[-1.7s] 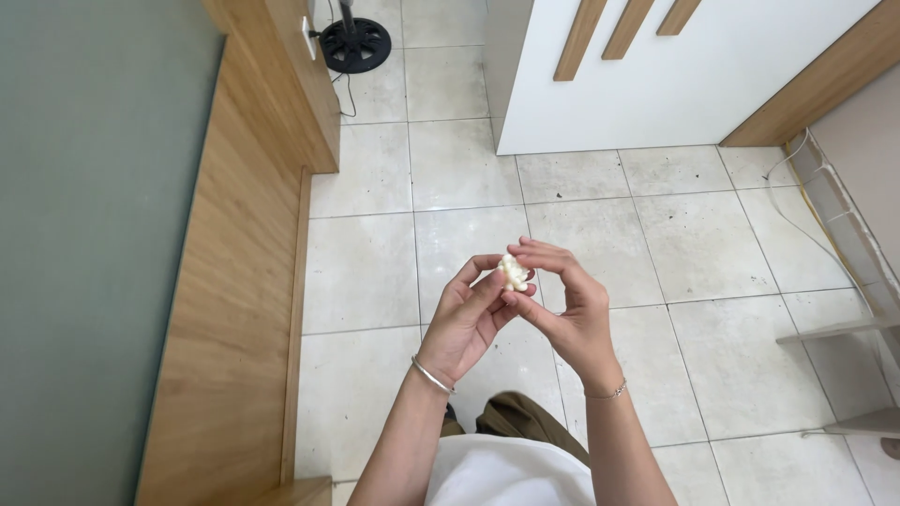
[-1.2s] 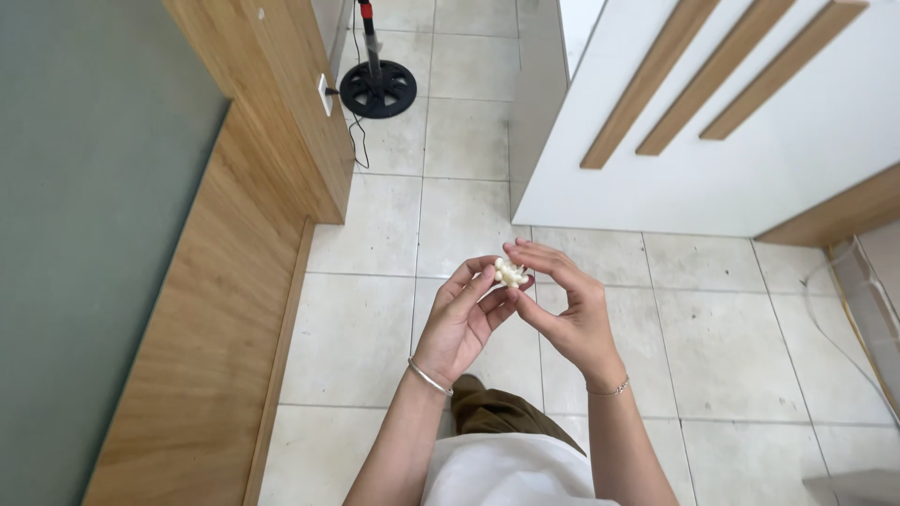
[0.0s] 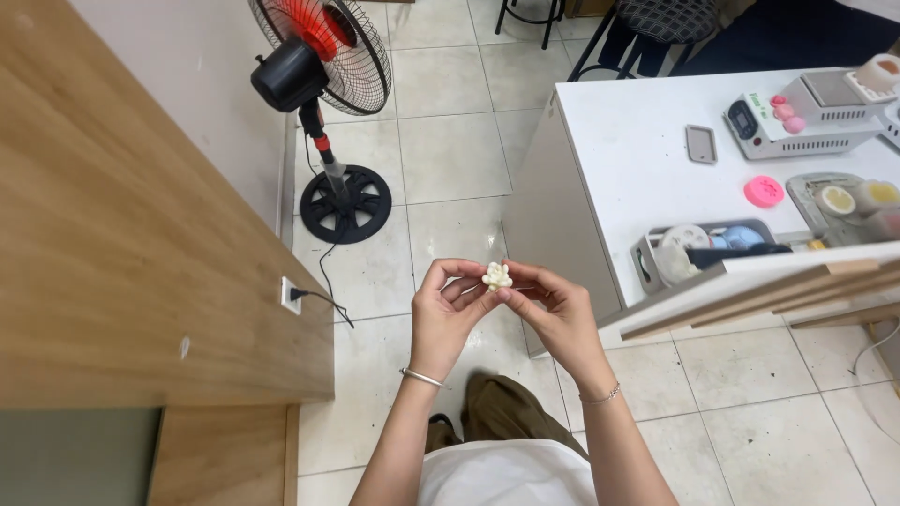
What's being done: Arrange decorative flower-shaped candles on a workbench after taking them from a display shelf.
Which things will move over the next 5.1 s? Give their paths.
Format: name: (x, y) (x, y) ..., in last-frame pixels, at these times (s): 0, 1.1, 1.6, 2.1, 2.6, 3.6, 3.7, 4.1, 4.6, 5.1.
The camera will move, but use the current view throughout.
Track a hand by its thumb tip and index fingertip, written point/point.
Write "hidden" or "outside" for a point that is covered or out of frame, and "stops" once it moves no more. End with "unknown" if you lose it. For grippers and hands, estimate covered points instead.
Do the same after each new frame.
small cream flower candle: (496, 275) outside outside outside outside outside outside outside outside outside
left hand: (499, 292)/(479, 270) outside outside outside outside outside outside outside outside outside
right hand: (504, 294)/(503, 265) outside outside outside outside outside outside outside outside outside

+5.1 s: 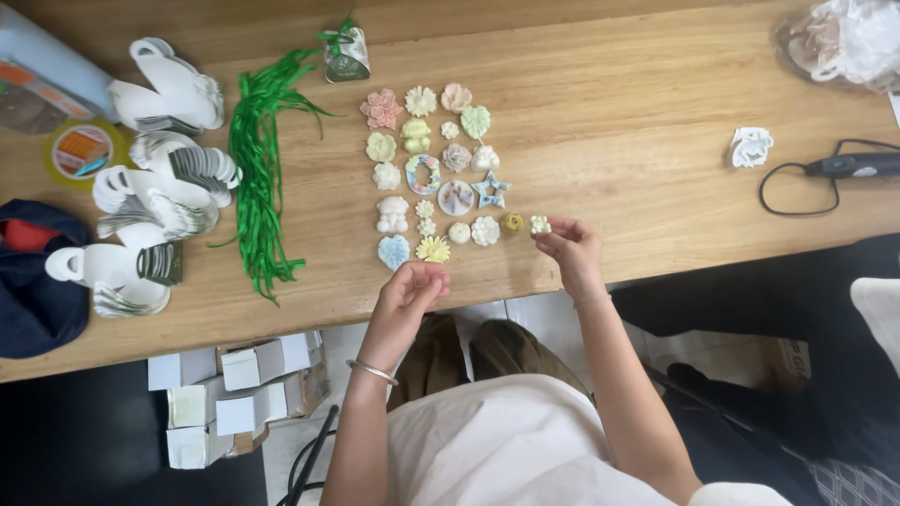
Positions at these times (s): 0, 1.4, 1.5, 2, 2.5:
small cream flower candle: (540, 224) (483, 100) stops
left hand: (435, 282)/(442, 273) (467, 282)/(460, 274) (460, 276)/(458, 266) (524, 242)/(516, 195) (455, 220)/(442, 193)
right hand: (543, 234)/(548, 221) (488, 107)/(496, 89) (494, 103)/(501, 93) (483, 208)/(430, 240) (492, 191)/(440, 194)

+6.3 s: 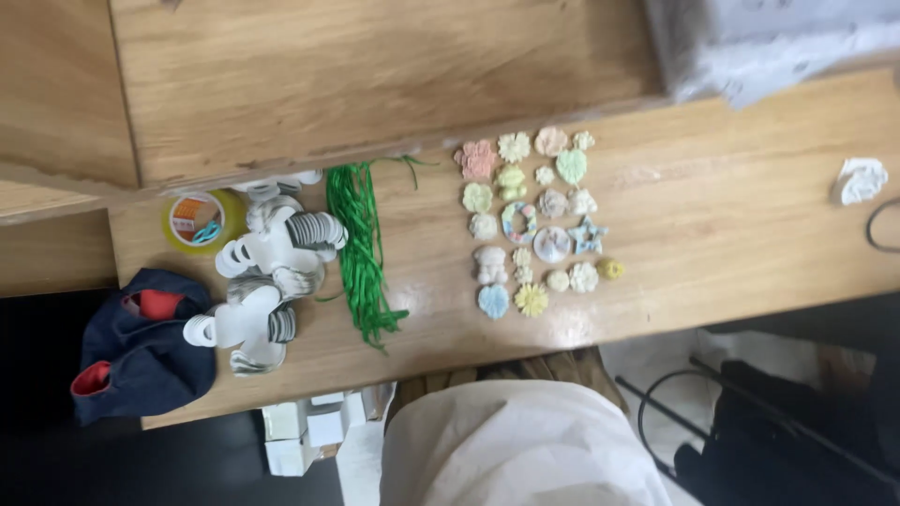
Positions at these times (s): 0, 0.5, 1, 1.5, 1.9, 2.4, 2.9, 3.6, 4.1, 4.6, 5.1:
bunch of green ribbons: (359, 242) (359, 242) (359, 242) (359, 242) (362, 231) (374, 244) (376, 260) stops
unfolded paper gift box: (274, 245) (274, 245) (274, 245) (274, 245) (274, 245) (274, 245) (282, 242) (327, 292) (471, 358) (475, 355) (449, 315)

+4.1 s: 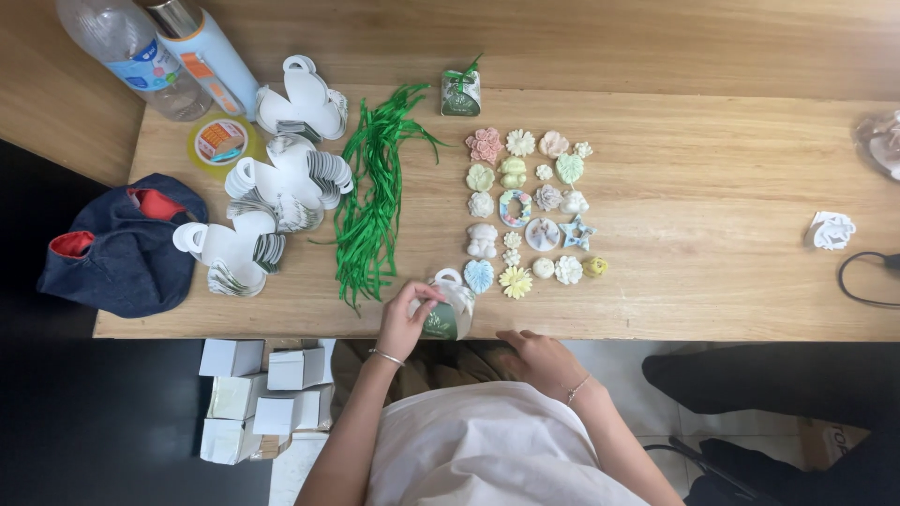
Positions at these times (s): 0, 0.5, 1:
unfolded paper gift box: (444, 306) (449, 316) (431, 274)
left hand: (433, 299)/(431, 296) (436, 330)/(437, 324) (423, 289)/(420, 288)
right hand: (506, 359)/(501, 334) (488, 364)/(483, 340) (466, 339)/(463, 309)

